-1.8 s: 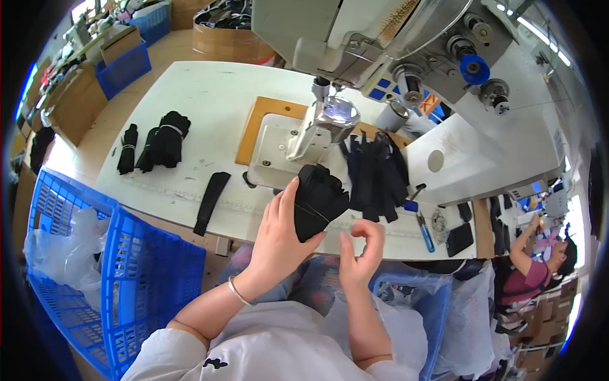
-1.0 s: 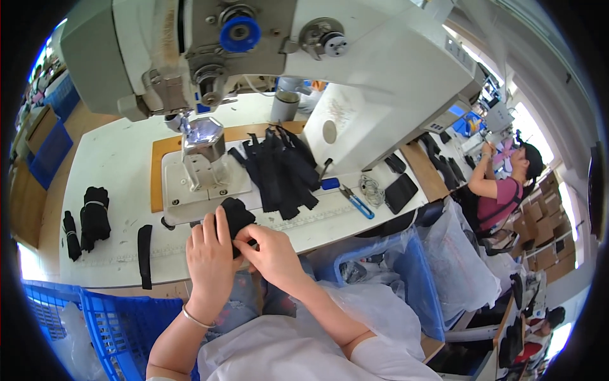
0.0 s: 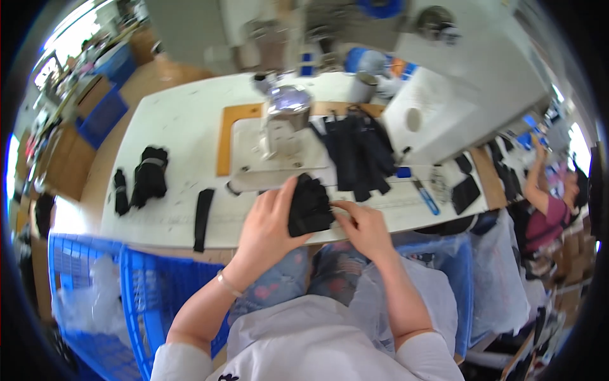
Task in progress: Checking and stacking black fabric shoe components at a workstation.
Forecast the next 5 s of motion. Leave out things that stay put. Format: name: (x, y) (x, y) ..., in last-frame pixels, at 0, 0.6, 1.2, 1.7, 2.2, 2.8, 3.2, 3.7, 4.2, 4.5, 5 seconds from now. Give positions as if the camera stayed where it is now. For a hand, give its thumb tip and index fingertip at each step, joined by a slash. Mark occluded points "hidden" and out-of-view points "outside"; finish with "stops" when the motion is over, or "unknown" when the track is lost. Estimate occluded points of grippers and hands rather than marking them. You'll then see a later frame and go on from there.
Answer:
large bundle of black fabric strips: (307, 206) (304, 214) (256, 209) (210, 211) (203, 211) (169, 216) stops
small stack of black fabric strips: hidden hidden hidden hidden (232, 206) (288, 200) (282, 215) (266, 211) (265, 211) (265, 207) (270, 207)
left hand: (305, 235)/(292, 176) (296, 243)/(295, 185) (272, 236)/(236, 189) (236, 240)/(201, 199) (236, 239)/(195, 198) (261, 239)/(217, 190) (300, 223)/(303, 205) (275, 209)/(281, 194) (272, 208)/(276, 195) (264, 199)/(278, 189) (273, 207)/(282, 192)
right hand: (336, 217)/(337, 203) (430, 157)/(422, 160) (294, 233)/(289, 203) (221, 210)/(225, 180) (228, 214)/(240, 190) (297, 185)/(299, 167) (291, 200)/(290, 177) (309, 191)/(306, 184) (283, 199)/(272, 179) (303, 190)/(307, 186) (299, 197)/(296, 171)

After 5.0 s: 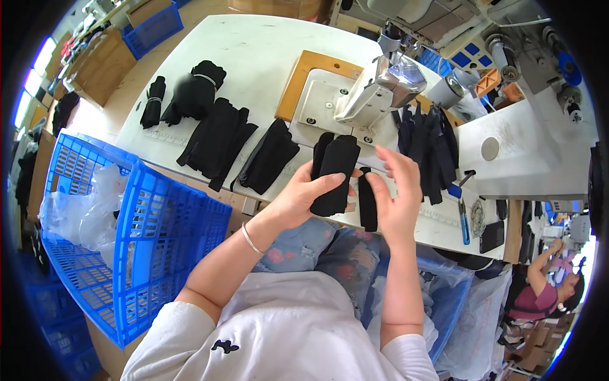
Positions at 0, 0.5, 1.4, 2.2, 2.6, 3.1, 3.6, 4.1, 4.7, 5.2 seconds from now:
left hand: (341, 175)/(350, 162) (346, 184)/(349, 169) (345, 185)/(353, 171) (346, 179)/(352, 168) (347, 180)/(352, 165) (351, 187)/(353, 166) (343, 177)/(352, 168) (348, 186)/(353, 168) (348, 190)/(352, 165) (347, 194)/(349, 166)
right hand: (369, 175)/(379, 148) (348, 179)/(356, 155) (369, 177)/(373, 170) (356, 176)/(357, 148) (351, 178)/(354, 163) (355, 175)/(360, 163) (426, 167)/(432, 159) (387, 178)/(393, 163) (354, 184)/(360, 174) (355, 179)/(359, 162)

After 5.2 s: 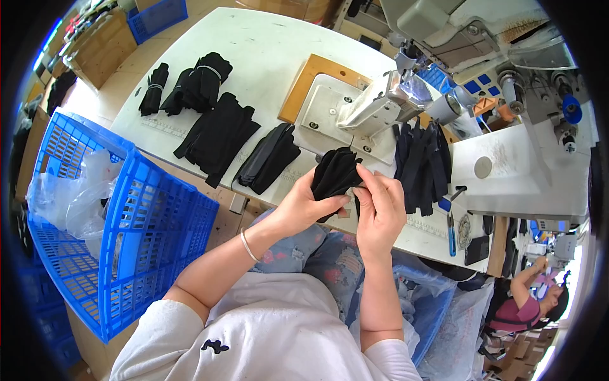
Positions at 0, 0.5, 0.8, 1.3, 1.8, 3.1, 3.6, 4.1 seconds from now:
small stack of black fabric strips: (335, 179) (323, 178) (326, 175) (327, 176) (330, 176) (324, 174) stops
left hand: (344, 201)/(348, 173) (333, 179)/(344, 167) (336, 176)/(348, 169) (332, 171)/(345, 165) (339, 189)/(344, 177) (330, 170)/(340, 165) (342, 192)/(342, 179) (340, 192)/(341, 177)
right hand: (355, 187)/(361, 171) (402, 182)/(405, 178) (362, 177)/(364, 175) (387, 193)/(389, 182) (355, 184)/(364, 183) (418, 192)/(414, 184) (352, 180)/(360, 159) (348, 184)/(358, 183)

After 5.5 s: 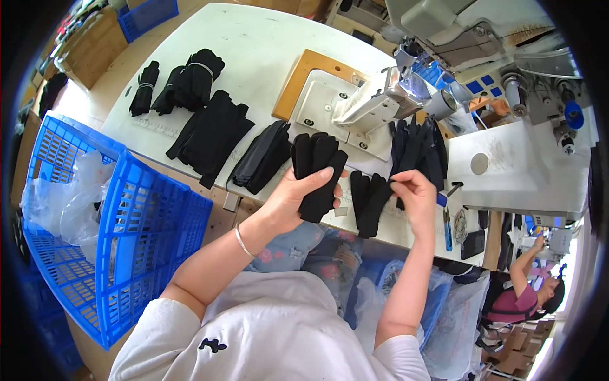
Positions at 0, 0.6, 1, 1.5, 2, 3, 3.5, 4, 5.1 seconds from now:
left hand: (330, 170)/(338, 162) (334, 182)/(342, 162) (332, 180)/(339, 164) (331, 173)/(340, 165) (330, 173)/(341, 165) (325, 167)/(336, 166) (333, 182)/(343, 176) (335, 182)/(343, 184) (336, 179)/(343, 169)
right hand: (392, 185)/(393, 178) (345, 185)/(355, 171) (347, 182)/(353, 178) (402, 179)/(404, 171) (347, 183)/(358, 165) (401, 183)/(407, 171) (345, 182)/(357, 158) (352, 179)/(358, 169) (350, 178)/(360, 159)

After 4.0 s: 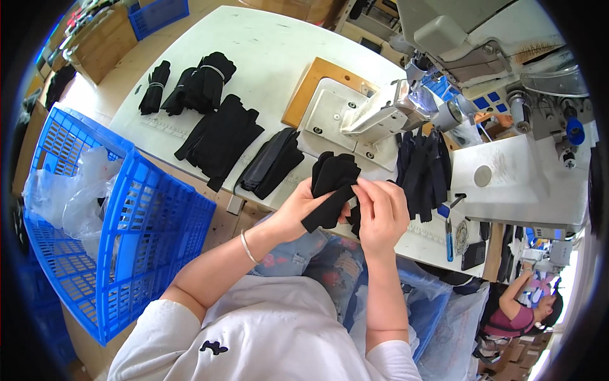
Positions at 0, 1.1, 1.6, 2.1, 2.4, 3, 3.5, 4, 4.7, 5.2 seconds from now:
small stack of black fabric strips: (333, 184) (330, 183) (328, 184) (329, 171) (318, 156) (309, 171) stops
narrow bundle of black fabric strips: (373, 211) (373, 211) (373, 211) (373, 211) (384, 215) (380, 221) (413, 231) (419, 231) (412, 219) (418, 231)
left hand: (340, 190)/(349, 192) (342, 188)/(348, 178) (333, 181)/(346, 182) (334, 186)/(331, 164) (324, 176)/(327, 140) (359, 248)/(362, 227) (376, 218)/(373, 194) (386, 236)/(388, 222) (385, 209)/(391, 207) (385, 217)/(389, 213)
right hand: (357, 188)/(364, 179) (355, 187)/(366, 169) (359, 191)/(365, 185) (402, 197)/(400, 189) (382, 187)/(389, 177) (350, 191)/(362, 188) (384, 193)/(391, 196) (385, 199)/(394, 192) (431, 181)/(432, 172) (384, 198)/(388, 175)

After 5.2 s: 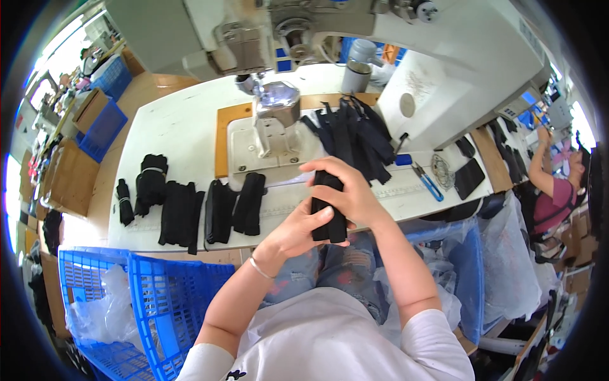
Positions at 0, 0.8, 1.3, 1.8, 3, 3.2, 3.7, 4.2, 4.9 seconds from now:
narrow bundle of black fabric strips: (328, 207) (340, 206) (336, 213) (326, 207) (317, 209) (320, 217) (319, 212) (292, 206) (292, 193)
white rubber band: hidden hidden hidden (436, 163) (339, 192) (342, 197) (319, 204) (292, 212) (288, 196)
left hand: (327, 205)/(341, 196) (343, 213)/(352, 205) (351, 231)/(355, 210) (331, 219)/(344, 205) (335, 228)/(335, 215) (335, 242)/(339, 233) (319, 226)/(318, 200) (311, 215)/(313, 216) (290, 200)/(282, 191)
right hand: (315, 190)/(308, 169) (335, 183)/(327, 159) (321, 194)/(318, 172) (439, 162)/(442, 162) (341, 201)/(345, 202) (341, 204)/(345, 209) (334, 257)/(329, 200) (356, 210)/(362, 207) (317, 260)/(313, 220)

